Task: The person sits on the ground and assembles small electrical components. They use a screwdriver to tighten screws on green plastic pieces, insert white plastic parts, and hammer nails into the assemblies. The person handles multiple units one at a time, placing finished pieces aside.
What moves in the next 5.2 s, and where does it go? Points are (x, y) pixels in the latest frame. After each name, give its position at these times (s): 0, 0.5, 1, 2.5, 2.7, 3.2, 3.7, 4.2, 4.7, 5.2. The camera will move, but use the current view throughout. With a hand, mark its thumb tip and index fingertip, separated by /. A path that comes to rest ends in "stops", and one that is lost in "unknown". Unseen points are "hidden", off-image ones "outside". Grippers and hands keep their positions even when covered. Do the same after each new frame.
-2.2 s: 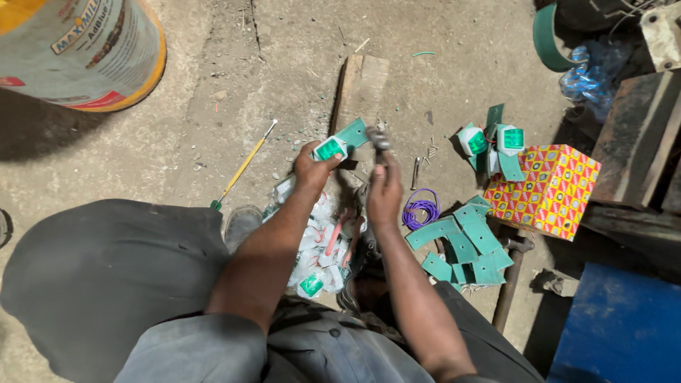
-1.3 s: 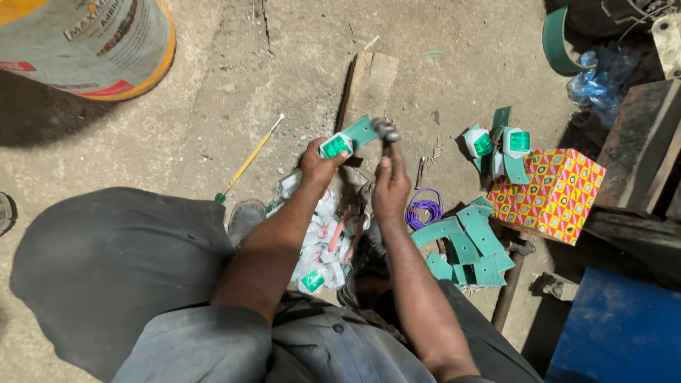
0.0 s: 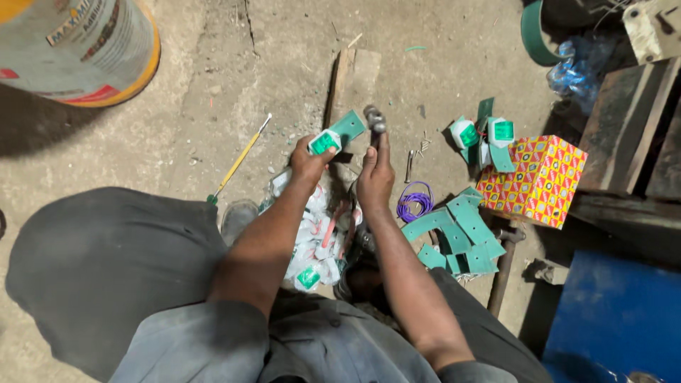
green and white lamp on a green strip: (334, 137) (339, 136) (383, 142) (332, 139) (333, 141) (333, 145) (330, 144) (336, 140) stops
small ball-peen hammer: (376, 136) (401, 199) (412, 214) stops
yellow screwdriver with green handle: (236, 163) (236, 163) (236, 163) (300, 222) (304, 218) (304, 208) (292, 194) (297, 188) (298, 189) (302, 178)
left hand: (333, 150)/(318, 136) (337, 146)/(325, 135) (356, 158)/(354, 135) (275, 263)/(265, 238) (278, 255)/(267, 232) (277, 235)/(268, 217) (259, 211)/(263, 214) (267, 197)/(274, 200) (269, 199)/(276, 200) (277, 195)/(271, 186)
right hand: (366, 152)/(376, 134) (399, 191)/(407, 177) (372, 145)/(380, 139) (326, 160)/(334, 141) (324, 157)/(333, 142) (322, 160)/(330, 148) (323, 161)/(330, 148) (327, 157)/(337, 142) (323, 152)/(348, 134) (324, 150)/(349, 139)

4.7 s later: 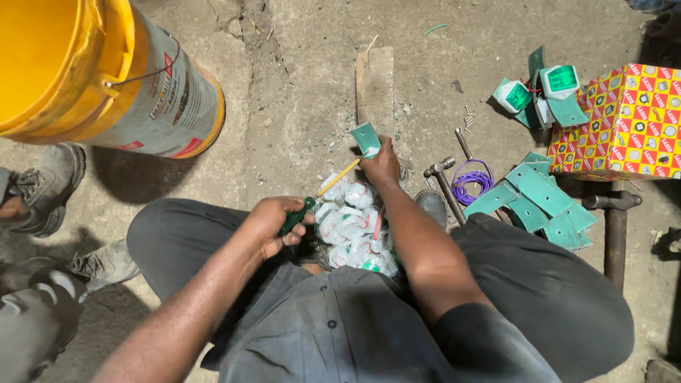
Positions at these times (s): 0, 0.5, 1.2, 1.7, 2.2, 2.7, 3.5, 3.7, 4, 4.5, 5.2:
yellow screwdriver with green handle: (322, 191) (322, 181) (320, 178) (319, 178) (322, 167) (320, 172) (321, 191) (326, 173) (317, 185) (323, 185) (325, 183)
left hand: (298, 204)/(308, 205) (302, 198)/(298, 193) (303, 199)/(302, 188) (304, 202)/(303, 184) (303, 193)/(302, 181) (298, 198)/(300, 186) (306, 208)/(307, 199) (310, 192)/(305, 182) (304, 199)/(301, 187) (312, 199)/(308, 194) (311, 190)/(312, 189)
right hand: (360, 160)/(381, 137) (361, 158)/(383, 142) (358, 161)/(378, 132) (359, 164)/(364, 151) (360, 165)/(365, 151) (360, 165)/(367, 146) (359, 166)/(365, 151) (358, 166)/(364, 151) (360, 164)/(366, 151) (359, 165)/(378, 136) (356, 163)/(370, 155)

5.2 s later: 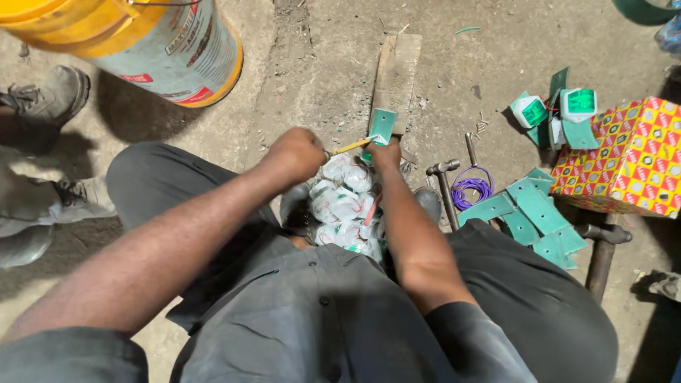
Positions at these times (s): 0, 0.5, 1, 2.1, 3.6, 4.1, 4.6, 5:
green and white lamp on a green strip: (379, 135) (375, 127) (374, 133) (377, 129) (376, 122) (380, 123) stops
yellow screwdriver with green handle: (334, 152) (329, 149) (329, 148) (322, 150) (325, 138) (329, 135) (324, 143) (323, 146)
left hand: (320, 155)/(321, 155) (309, 154)/(314, 157) (310, 157)/(313, 159) (307, 155)/(303, 148) (300, 156)/(304, 143) (294, 161)/(308, 148) (298, 160)/(304, 145) (301, 151)/(302, 136)

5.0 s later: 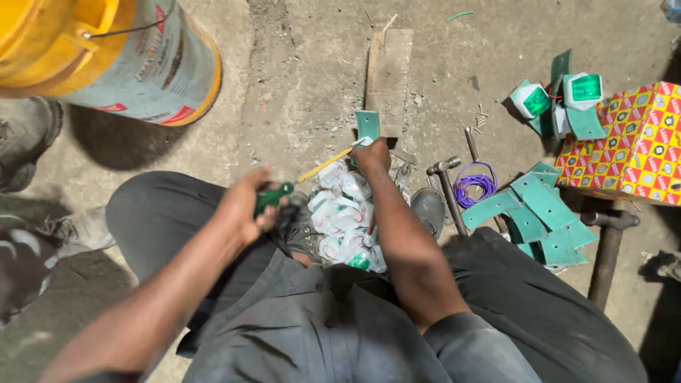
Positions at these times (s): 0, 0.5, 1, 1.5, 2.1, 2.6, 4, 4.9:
yellow screwdriver with green handle: (304, 177) (308, 171) (314, 161) (308, 177) (311, 164) (309, 166) (319, 181) (322, 167)
left hand: (280, 185)/(280, 168) (286, 195)/(290, 174) (289, 204)/(295, 182) (291, 209)/(294, 192) (298, 192)/(298, 179) (293, 199)/(294, 187) (305, 193)/(297, 181) (298, 190)/(298, 178)

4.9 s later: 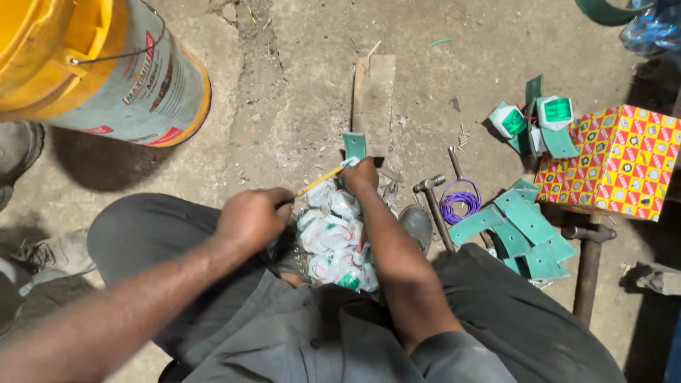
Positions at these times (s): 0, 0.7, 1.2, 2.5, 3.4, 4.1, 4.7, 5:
green and white lamp on a green strip: (353, 155) (351, 160) (354, 155) (315, 189) (322, 167) (324, 167) (352, 165) (349, 161)
yellow screwdriver with green handle: (305, 189) (302, 181) (306, 184) (297, 98) (247, 140) (253, 122) (296, 185) (302, 197)
left hand: (282, 211)/(282, 200) (284, 204)/(285, 191) (283, 205)/(283, 194) (296, 176)/(280, 168) (285, 177)/(281, 172) (300, 186)/(286, 177) (287, 230)/(277, 215) (284, 228)/(276, 208)
right hand: (337, 175)/(360, 166) (335, 178)/(358, 170) (336, 178)/(355, 172) (316, 216)/(333, 188) (334, 190)/(330, 197) (337, 156)/(339, 153) (340, 166)/(348, 157) (339, 165)/(355, 156)

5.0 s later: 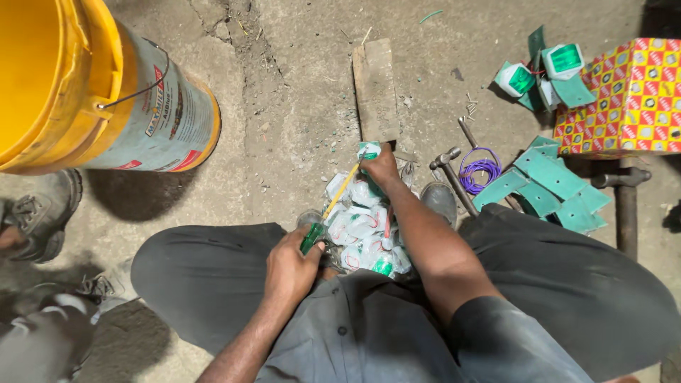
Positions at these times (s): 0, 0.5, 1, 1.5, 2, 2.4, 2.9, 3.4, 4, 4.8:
green and white lamp on a green strip: (369, 154) (368, 151) (366, 154) (364, 151) (363, 152) (360, 151) (359, 151) (360, 151) (362, 155) (355, 159)
yellow screwdriver with green handle: (331, 206) (333, 202) (333, 204) (319, 196) (321, 202) (313, 194) (315, 193) (318, 205) stops
left hand: (319, 241)/(308, 222) (320, 239)/(307, 221) (322, 242)/(309, 225) (296, 206)/(301, 216) (309, 218)/(305, 206) (296, 220)/(297, 201) (303, 213)/(299, 193) (304, 224)/(302, 207) (298, 225)/(297, 214) (308, 215)/(300, 207)
right hand: (360, 161)/(375, 148) (360, 161)/(372, 148) (359, 162)/(370, 146) (356, 162)/(372, 149) (354, 162)/(373, 148) (350, 163)/(370, 149) (349, 162)/(371, 147) (348, 163)/(369, 147) (351, 162)/(374, 140) (348, 166)/(354, 149)

